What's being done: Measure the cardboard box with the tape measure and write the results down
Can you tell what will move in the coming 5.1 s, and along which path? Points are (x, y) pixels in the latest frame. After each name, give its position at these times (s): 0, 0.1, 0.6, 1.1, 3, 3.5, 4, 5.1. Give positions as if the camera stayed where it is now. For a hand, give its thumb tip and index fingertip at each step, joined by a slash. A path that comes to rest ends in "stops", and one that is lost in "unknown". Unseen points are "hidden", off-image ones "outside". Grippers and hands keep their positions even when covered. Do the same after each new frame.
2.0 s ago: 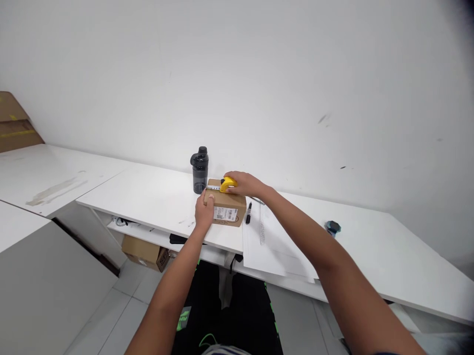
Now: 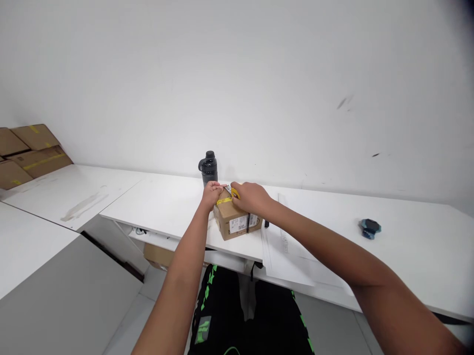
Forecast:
small cardboard box with yellow tape and white label: (238, 215) (237, 212) (235, 212) (235, 212) hidden (224, 229) (225, 230) (222, 224)
yellow tape measure: (235, 191) (242, 201) (253, 209) (255, 212) (208, 201) (203, 206) (201, 209) (244, 203)
right hand: (235, 198)/(234, 191) (241, 204)/(239, 196) (249, 213)/(246, 197) (254, 223)/(251, 204) (208, 208)/(199, 194) (204, 210)/(192, 200) (205, 213)/(193, 205) (247, 208)/(232, 200)

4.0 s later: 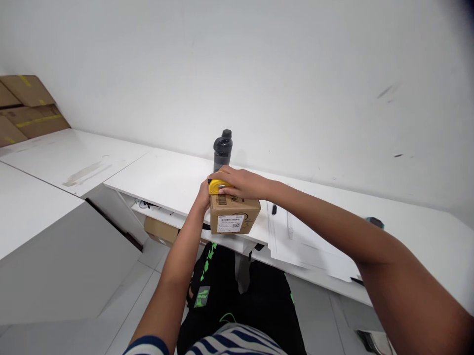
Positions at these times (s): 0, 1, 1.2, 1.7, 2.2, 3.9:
small cardboard box with yellow tape and white label: (234, 210) (232, 204) (232, 204) (232, 204) (232, 202) (229, 200)
yellow tape measure: (218, 186) (264, 185) (264, 186) (264, 185) (280, 185) (267, 173)
left hand: (217, 178)/(217, 183) (218, 171)/(221, 181) (218, 171)/(216, 179) (219, 186)/(217, 174) (220, 185)/(216, 174) (220, 181)/(210, 170)
right hand: (221, 190)/(208, 181) (266, 190)/(250, 180) (266, 191)/(250, 180) (268, 191)/(252, 181) (282, 190)/(267, 178) (261, 173)/(259, 170)

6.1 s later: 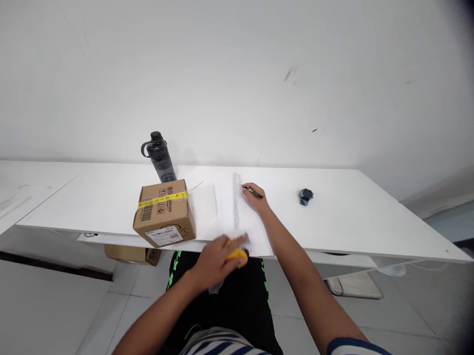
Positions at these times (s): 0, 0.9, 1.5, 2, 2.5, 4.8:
yellow tape measure: (237, 257) (226, 204) stops
left hand: (240, 257)/(242, 236) (227, 200)/(226, 195) (225, 198)/(221, 193) (225, 198)/(218, 191) (225, 198)/(220, 191) (224, 199)/(220, 187)

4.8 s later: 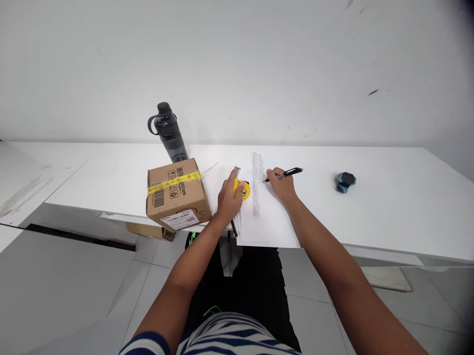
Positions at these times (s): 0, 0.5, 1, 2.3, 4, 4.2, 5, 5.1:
small cardboard box with yellow tape and white label: (177, 195) (177, 195) (177, 195) (177, 195) (177, 195) (177, 195) (191, 214) (189, 214)
yellow tape measure: (242, 189) (241, 188) (241, 189) (241, 188) (197, 354) (162, 316) (141, 194) (144, 192)
black pen: (285, 174) (285, 173) (284, 172) (284, 172) (260, 174) stops

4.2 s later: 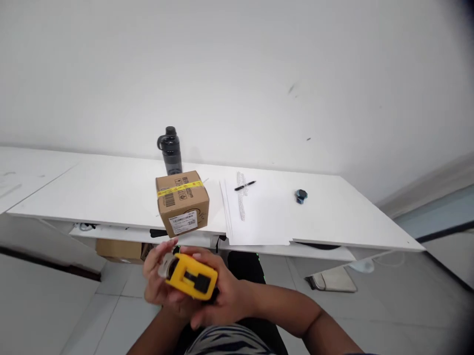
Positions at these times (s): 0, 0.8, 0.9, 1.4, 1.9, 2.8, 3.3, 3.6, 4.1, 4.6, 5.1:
small cardboard box with yellow tape and white label: (182, 203) (194, 216) (193, 216) (193, 215) (191, 206) (191, 206) (190, 207) (190, 208) (193, 212) (194, 205) (194, 210)
yellow tape measure: (192, 277) (158, 192) (160, 192) (169, 188) (218, 191) (223, 189) (209, 185) (192, 178) (173, 183) (227, 197) (210, 190)
left hand: (171, 293)/(157, 258) (166, 203)/(169, 197) (165, 203)/(165, 194) (163, 201)/(166, 189) stops
right hand: (190, 346)/(197, 258) (156, 204)/(148, 188) (158, 203)/(151, 189) (168, 195)/(158, 185) (216, 199)/(207, 187) (222, 197)/(215, 179) (206, 193)/(203, 174) (186, 187)/(188, 163) (169, 191)/(167, 176) (224, 205)/(217, 188) (206, 201)/(205, 181)

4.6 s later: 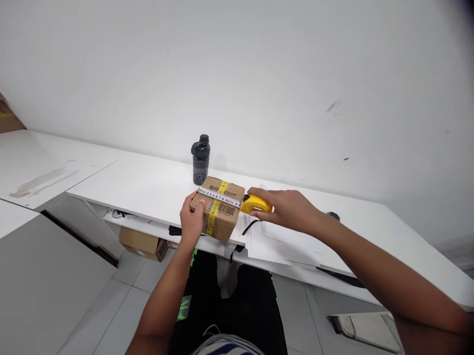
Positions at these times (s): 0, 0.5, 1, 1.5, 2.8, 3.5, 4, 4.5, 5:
small cardboard box with yellow tape and white label: (219, 208) (219, 213) (216, 218) (222, 241) (223, 212) (225, 213) (222, 209) stops
yellow tape measure: (256, 204) (240, 196) (223, 187) (232, 194) (208, 175) (205, 178) (250, 195) (255, 199) (262, 203)
left hand: (201, 201)/(198, 192) (200, 208)/(196, 198) (195, 220)/(191, 207) (192, 226)/(195, 218) (205, 194)/(199, 184) (207, 193)/(207, 188) (204, 194)/(203, 187) stops
right hand: (252, 212)/(246, 194) (235, 205)/(235, 186) (216, 194)/(221, 180) (237, 183)/(228, 189) (207, 176)/(210, 152) (199, 181)/(202, 167) (241, 198)/(244, 184) (247, 202)/(251, 187) (253, 206)/(257, 191)

